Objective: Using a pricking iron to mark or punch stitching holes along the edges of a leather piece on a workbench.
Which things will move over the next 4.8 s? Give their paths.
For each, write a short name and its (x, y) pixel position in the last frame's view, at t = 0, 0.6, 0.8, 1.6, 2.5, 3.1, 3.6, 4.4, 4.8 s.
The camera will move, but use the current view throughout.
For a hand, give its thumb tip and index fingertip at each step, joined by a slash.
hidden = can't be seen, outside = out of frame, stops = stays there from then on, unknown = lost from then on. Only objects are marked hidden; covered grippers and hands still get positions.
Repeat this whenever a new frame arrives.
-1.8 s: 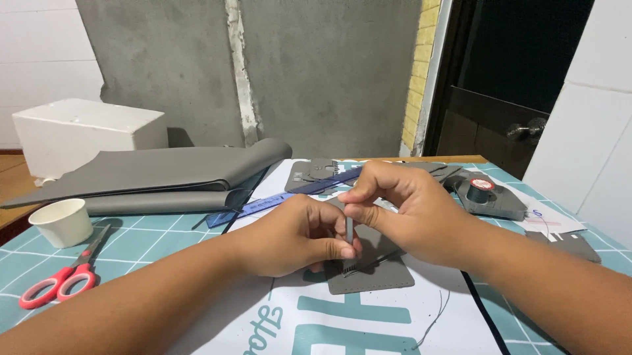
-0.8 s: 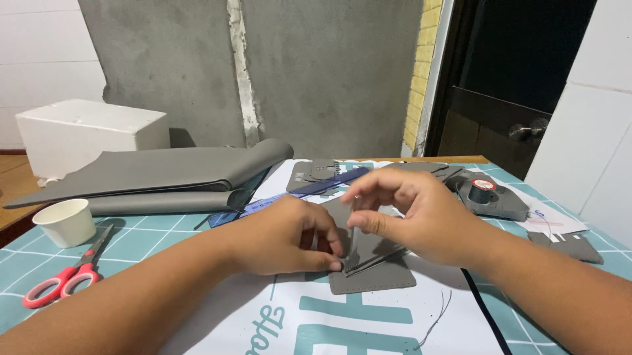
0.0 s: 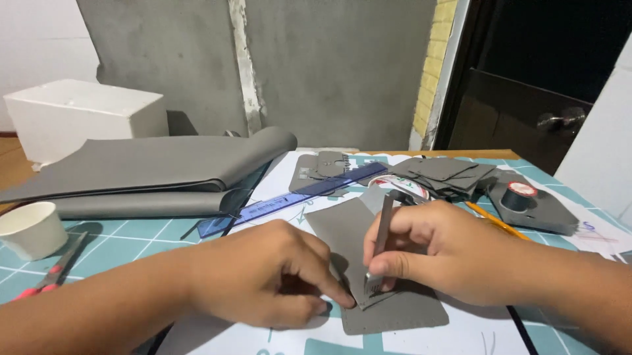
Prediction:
steel pricking iron: (379, 246) (372, 264) (372, 268) (370, 278) (364, 274) (379, 262) (369, 280) (373, 272) (374, 263)
left hand: (318, 307)/(353, 308) (315, 310)/(346, 314) (317, 315)/(350, 317) (306, 319)/(350, 322) (314, 302)/(338, 308) (391, 270)/(374, 279) (381, 265)/(374, 272) (355, 324)/(363, 302) (352, 308)/(355, 299)
right hand: (370, 266)/(371, 269) (364, 286)/(362, 293) (364, 289)/(363, 296) (362, 298)/(363, 303) (358, 297)/(358, 306) (365, 304)/(362, 306) (357, 233)/(357, 251) (370, 269)/(363, 290) (369, 278)/(358, 296)

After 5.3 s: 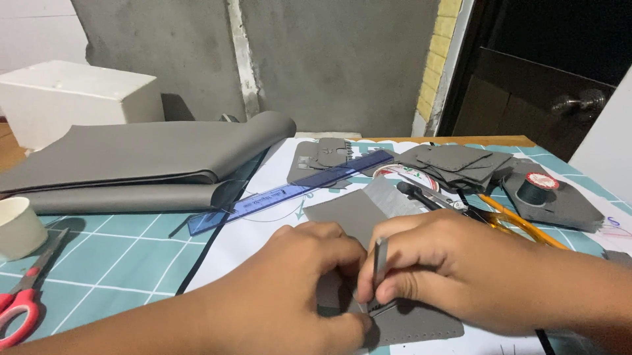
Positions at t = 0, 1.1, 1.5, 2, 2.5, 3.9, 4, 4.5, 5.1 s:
steel pricking iron: (377, 275) (374, 269) (376, 264) (379, 265) (379, 270) (388, 297) (385, 299) (378, 305) (381, 294)
folded grey leather piece: (357, 222) (370, 243) stops
left hand: (364, 328)/(363, 302) (339, 292)/(363, 299) (347, 236)/(369, 216) (400, 166)/(413, 174) (358, 299)/(358, 284) (376, 248)/(386, 256) (378, 246)/(387, 253) (380, 260)/(381, 264) (391, 262)/(382, 263)
right hand: (375, 289)/(367, 306) (373, 298)/(358, 304) (372, 298)/(380, 309) (378, 298)/(359, 303) (370, 301)/(391, 320) (272, 219)/(312, 243) (266, 227)/(312, 249) (243, 222)/(305, 244) (266, 222)/(315, 235)

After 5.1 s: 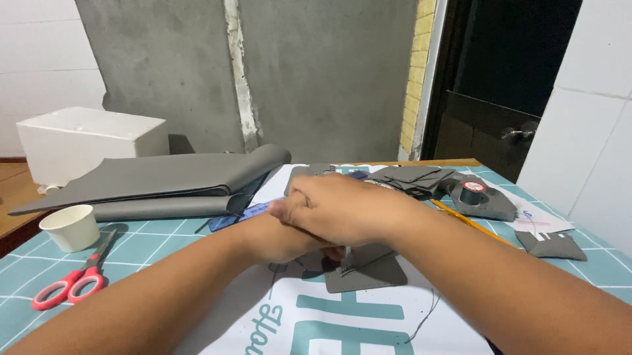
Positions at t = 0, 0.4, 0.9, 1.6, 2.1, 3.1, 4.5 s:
steel pricking iron: (348, 253) (352, 232) (344, 234) (347, 244) (357, 230) (366, 224) (357, 226)
folded grey leather piece: (367, 254) (367, 254) (367, 254) (367, 254) (338, 238) (341, 243) (346, 246)
left hand: (355, 235)/(350, 238) (359, 245)/(348, 247) (357, 242)/(350, 246) (333, 257)/(333, 253) (330, 275)/(335, 251) (341, 260)/(340, 220) (343, 279)/(334, 258)
right hand: (274, 200)/(304, 218) (298, 153)/(325, 189) (384, 198)/(403, 205) (320, 225)/(357, 254) (331, 233)/(366, 265) (333, 233)/(351, 256) (342, 238)/(360, 263)

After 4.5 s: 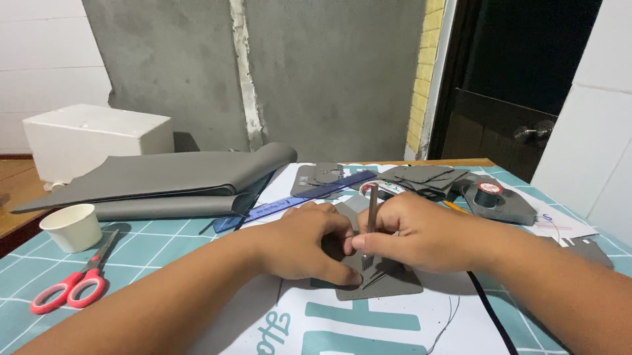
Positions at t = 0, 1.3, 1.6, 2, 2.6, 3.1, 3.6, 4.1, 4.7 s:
steel pricking iron: (371, 226) (381, 230) (377, 239) (375, 241) (364, 256) (362, 260) (357, 264) (362, 254) (359, 254)
left hand: (357, 282)/(346, 258) (339, 253)/(345, 275) (339, 260)/(345, 275) (333, 262)/(349, 281) (328, 263)/(348, 284) (333, 267)/(349, 285) (325, 265)/(352, 286) (331, 267)/(349, 286) (360, 235)/(361, 245)
right hand: (355, 238)/(374, 265) (366, 249)/(372, 259) (365, 262)/(367, 266) (360, 265)/(362, 268) (355, 272)/(360, 280) (353, 279)/(361, 284) (351, 285)/(361, 286) (352, 277)/(357, 287) (354, 282)/(363, 288)

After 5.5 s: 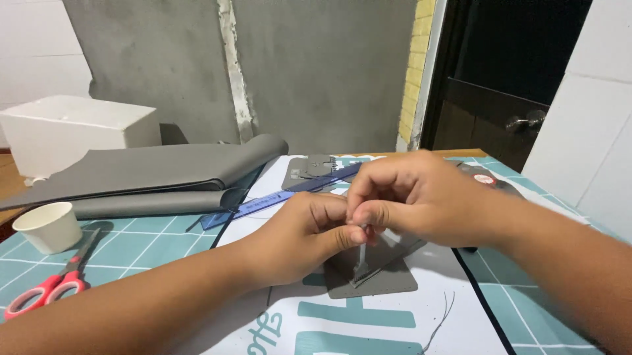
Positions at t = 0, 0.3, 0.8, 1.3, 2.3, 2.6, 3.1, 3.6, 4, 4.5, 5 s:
steel pricking iron: (362, 240) (367, 245) (365, 241) (362, 243) (363, 255) (366, 229) (365, 268) (364, 271) stops
left hand: (365, 233)/(373, 240) (370, 234)/(375, 244) (370, 233)/(366, 252) (371, 247)/(388, 254) (367, 252)/(371, 258) (367, 247)/(345, 256) (372, 256)/(357, 270) (362, 268)/(365, 264) (366, 269)/(351, 274) (363, 269)/(368, 268) (361, 269)/(354, 267)
right hand: (354, 218)/(355, 225) (352, 215)/(359, 234) (351, 214)/(354, 246) (347, 220)/(362, 255) (334, 226)/(370, 267) (321, 201)/(334, 204) (329, 164)/(371, 199) (323, 173)/(356, 208) (332, 165)/(360, 204) (340, 166)/(368, 205) (348, 172)/(360, 204)

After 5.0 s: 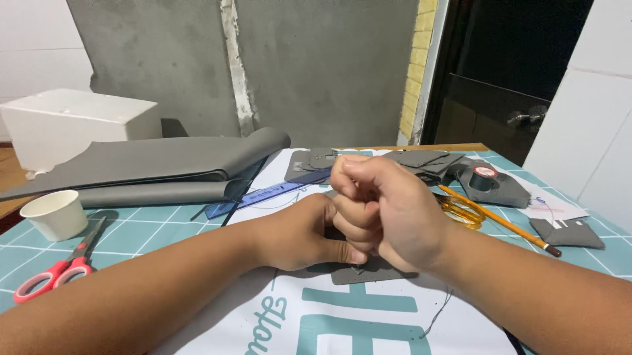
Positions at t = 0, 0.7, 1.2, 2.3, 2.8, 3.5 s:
steel pricking iron: (360, 261) (364, 257) (366, 254) hidden (347, 198) hidden
folded grey leather piece: (336, 234) (339, 236) (336, 228) (335, 235) (338, 234) (318, 203)
left hand: (362, 260)/(354, 258) (366, 257)/(354, 263) (333, 284)/(366, 210) (325, 231)/(341, 214) (335, 210)/(320, 191) (334, 228)/(325, 176)
right hand: (349, 165)/(360, 195) (352, 154)/(365, 187) (347, 161)/(351, 190) (345, 158)/(350, 211) (342, 182)/(340, 211) (342, 182)/(316, 195)

